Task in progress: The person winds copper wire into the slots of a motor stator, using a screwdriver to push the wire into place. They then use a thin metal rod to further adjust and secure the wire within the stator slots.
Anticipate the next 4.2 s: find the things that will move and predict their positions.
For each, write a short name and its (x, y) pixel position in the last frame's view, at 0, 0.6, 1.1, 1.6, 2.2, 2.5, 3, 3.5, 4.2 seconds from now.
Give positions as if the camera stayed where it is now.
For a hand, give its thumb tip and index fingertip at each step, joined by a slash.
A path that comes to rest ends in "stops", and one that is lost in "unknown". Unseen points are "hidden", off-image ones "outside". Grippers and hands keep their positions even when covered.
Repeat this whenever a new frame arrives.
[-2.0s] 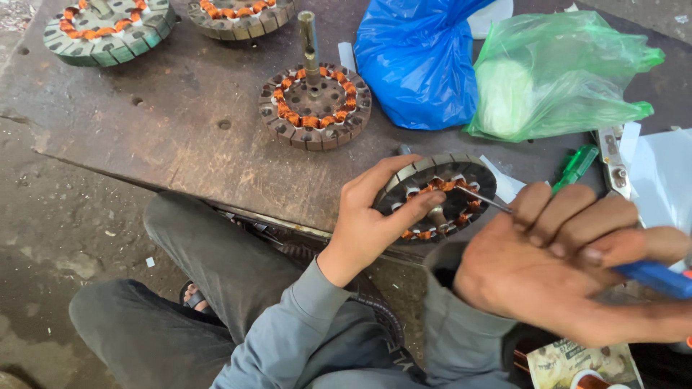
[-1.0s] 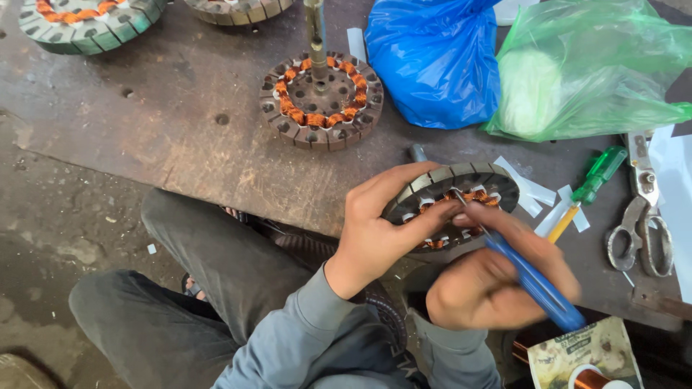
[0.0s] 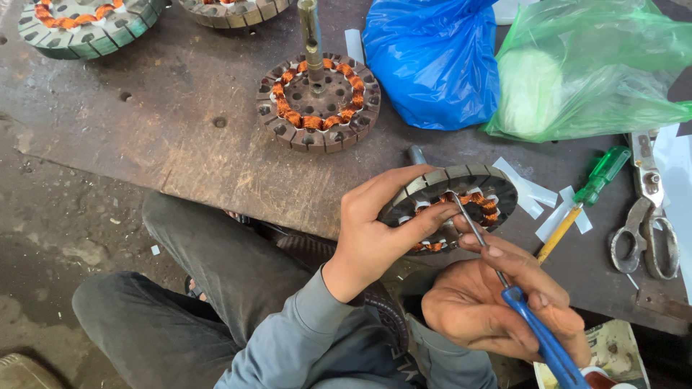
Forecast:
blue-handled screwdriver: (514, 296) (520, 296) (509, 300) (499, 298) (502, 266) (493, 293) (486, 301) (483, 296) (485, 304)
right hand: (532, 340)/(547, 294) (543, 343)/(553, 297) (528, 344)/(540, 295) (499, 331)/(518, 288) (502, 298)/(522, 270) (487, 321)/(513, 277) (472, 320)/(490, 266) (465, 315)/(472, 249) (474, 323)/(477, 259)

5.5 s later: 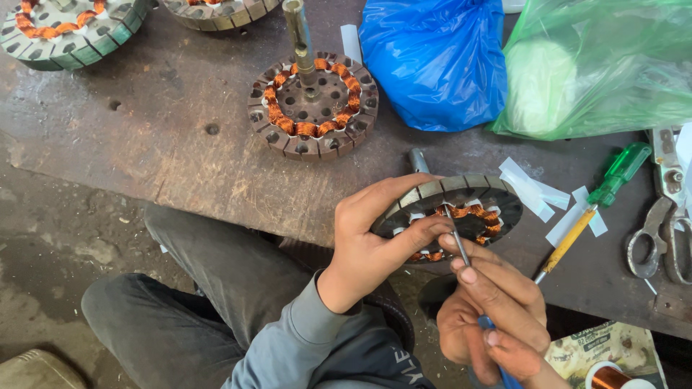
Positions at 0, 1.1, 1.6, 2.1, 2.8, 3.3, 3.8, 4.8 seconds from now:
round motor stator with copper coils and silver shaft: (446, 218) (440, 218) (440, 222) (436, 225) (435, 221) (432, 220) (433, 216) (487, 300)
blue-handled screwdriver: (484, 320) (570, 204) (540, 181) stops
green-handled screwdriver with yellow shaft: (592, 209) (592, 209) (597, 217) outside outside outside outside (602, 191)
left hand: (443, 221)/(430, 181) (433, 209)/(423, 178) (441, 219)/(421, 168) (440, 217)/(420, 171) (429, 211)/(418, 167) (422, 208)/(418, 171) (426, 208)/(416, 170) (468, 312)/(495, 294)
right hand: (469, 338)/(490, 282) (562, 177)/(585, 160) (572, 210)/(601, 200) outside (483, 332)/(523, 337) (459, 306)/(483, 321) (561, 359)/(520, 288) (591, 201)/(614, 198)

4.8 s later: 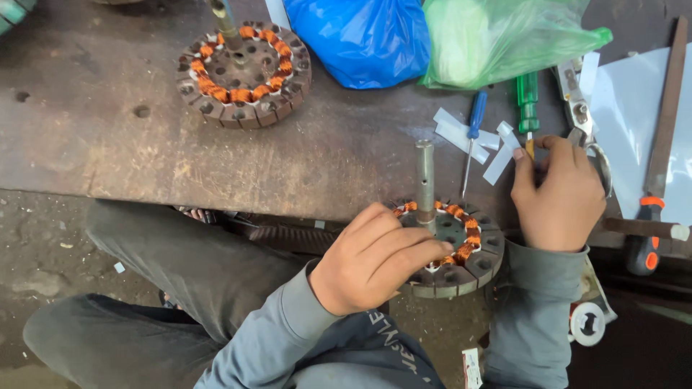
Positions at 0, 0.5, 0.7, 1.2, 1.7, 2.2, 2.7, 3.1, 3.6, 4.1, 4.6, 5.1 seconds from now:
round motor stator with copper coils and silver shaft: (438, 246) (434, 237) (429, 235) (428, 235) (419, 227) (420, 221) (417, 218) (410, 216) (399, 211) (400, 212) (394, 213) (383, 216)
blue-handled screwdriver: (472, 138) (472, 138) (472, 138) (472, 138) (472, 138) (472, 138) (472, 138) (472, 138) (472, 138) (492, 134) (556, 190) (452, 215)
left hand: (424, 261)/(444, 237) (430, 266)/(418, 231) (419, 263)/(398, 240) (409, 257)/(401, 247) (417, 255)/(383, 234) (406, 244)/(426, 210) (414, 244)/(416, 206) (406, 240)/(398, 204) (398, 230)/(387, 196) (403, 228)/(390, 197) (399, 228)/(383, 199) (396, 228)/(381, 193)
right hand: (523, 154)/(541, 148) (475, 272)/(504, 254) (468, 262)/(491, 245) (466, 273)/(492, 257) (446, 265)/(462, 258) (439, 258)/(457, 248) (423, 254)/(443, 248) (431, 267)/(465, 261) (560, 146)/(572, 151) (495, 101)/(506, 89) (648, 191)/(688, 132) (475, 218)/(498, 150)

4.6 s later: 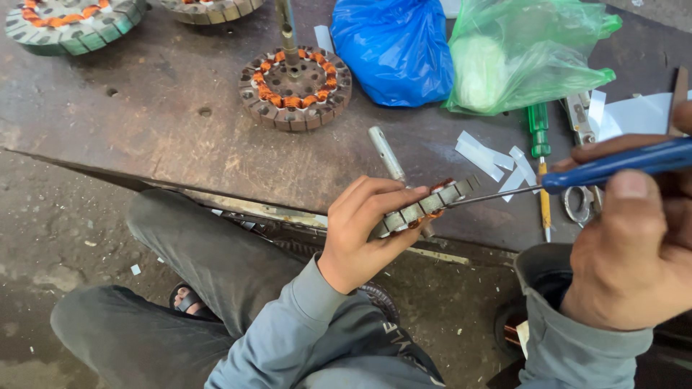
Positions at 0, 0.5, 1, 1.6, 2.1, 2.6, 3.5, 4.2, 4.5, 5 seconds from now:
round motor stator with copper coils and silver shaft: (419, 207) (411, 209) (417, 205) (410, 207) (409, 206) (411, 207) (411, 200) (410, 188) (407, 183) (406, 177)
blue-handled screwdriver: (557, 182) (478, 188) (492, 206) (508, 227) (556, 231) (541, 243) (548, 279) (476, 209) (474, 195) (468, 191)
left hand: (422, 223)/(413, 192) (420, 221)/(412, 186) (400, 221)/(408, 188) (402, 231)/(398, 191) (405, 227)/(401, 186) (409, 225)/(404, 187) (404, 220)/(399, 180) (407, 206)/(396, 163) (394, 188)/(387, 152) (385, 178)/(395, 155)
right hand: (629, 187)/(657, 143) (493, 200)/(514, 143) (327, 273)/(324, 244) (493, 240)/(521, 207) (576, 246)/(585, 239) (584, 249)/(577, 249) (601, 284)/(575, 261) (441, 176)/(450, 143) (432, 170)/(440, 139) (427, 164)/(436, 133)

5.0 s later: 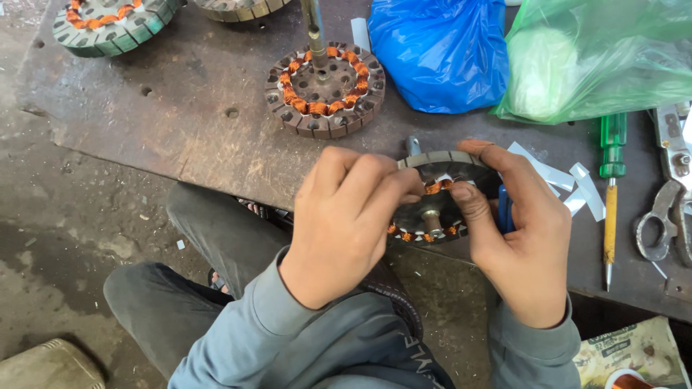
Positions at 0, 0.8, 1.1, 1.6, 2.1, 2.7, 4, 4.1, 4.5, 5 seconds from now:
round motor stator with copper coils and silver shaft: (430, 197) (432, 198) (431, 198) (426, 226) (427, 238) (429, 244) (414, 220) (412, 223) (410, 223) (403, 222)
blue-handled screwdriver: (505, 219) (505, 219) (503, 222) (504, 269) (504, 280) (501, 295) (603, 246) (632, 281) (584, 343) (624, 325)
left hand: (404, 200)/(415, 175) (372, 160)/(380, 137) (379, 189)/(376, 173) (381, 230)/(375, 222) (382, 250)/(370, 242) (403, 252)/(405, 224) (387, 232)/(387, 203) (386, 235)/(385, 204) (393, 240)/(389, 204) (392, 242)/(387, 204)
right hand: (457, 183)/(471, 148) (458, 183)/(474, 151) (458, 183)/(473, 153) (457, 230)/(485, 214) (461, 245)/(488, 221) (458, 262)/(481, 236) (624, 234)/(612, 225) (641, 252)/(618, 236) (605, 304)/(551, 289) (613, 292)/(549, 284)

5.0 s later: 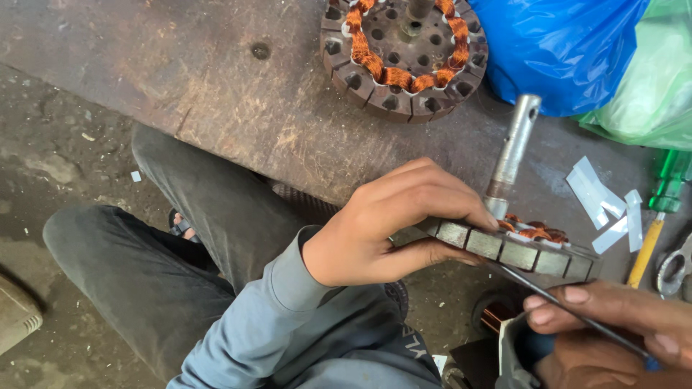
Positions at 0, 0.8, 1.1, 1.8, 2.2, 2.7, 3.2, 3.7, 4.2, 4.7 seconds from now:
round motor stator with copper coils and silver shaft: (492, 243) (493, 245) (491, 246) (496, 247) (495, 237) (496, 212) (491, 209) (513, 177) (518, 153) (521, 149)
blue-handled screwdriver: (647, 357) (653, 359) (639, 360) (557, 388) (574, 377) (615, 342) (617, 332) (678, 241) (647, 204) (634, 186)
left hand: (463, 260)/(478, 217) (463, 264)/(481, 220) (462, 261)/(476, 221) (461, 257)/(480, 221) (466, 252)/(481, 211) (464, 231)/(480, 185) (458, 228)/(468, 182) (508, 206)/(504, 148) (503, 185)/(493, 128) (504, 181)/(493, 122)
right hand: (643, 324)/(569, 300) (629, 317)/(555, 306) (636, 330)/(561, 298) (572, 360)/(531, 316) (596, 355)/(546, 307) (625, 357)/(565, 277) (603, 302)/(574, 253) (653, 266)/(642, 226) (519, 294)/(639, 205) (671, 271)/(639, 218)

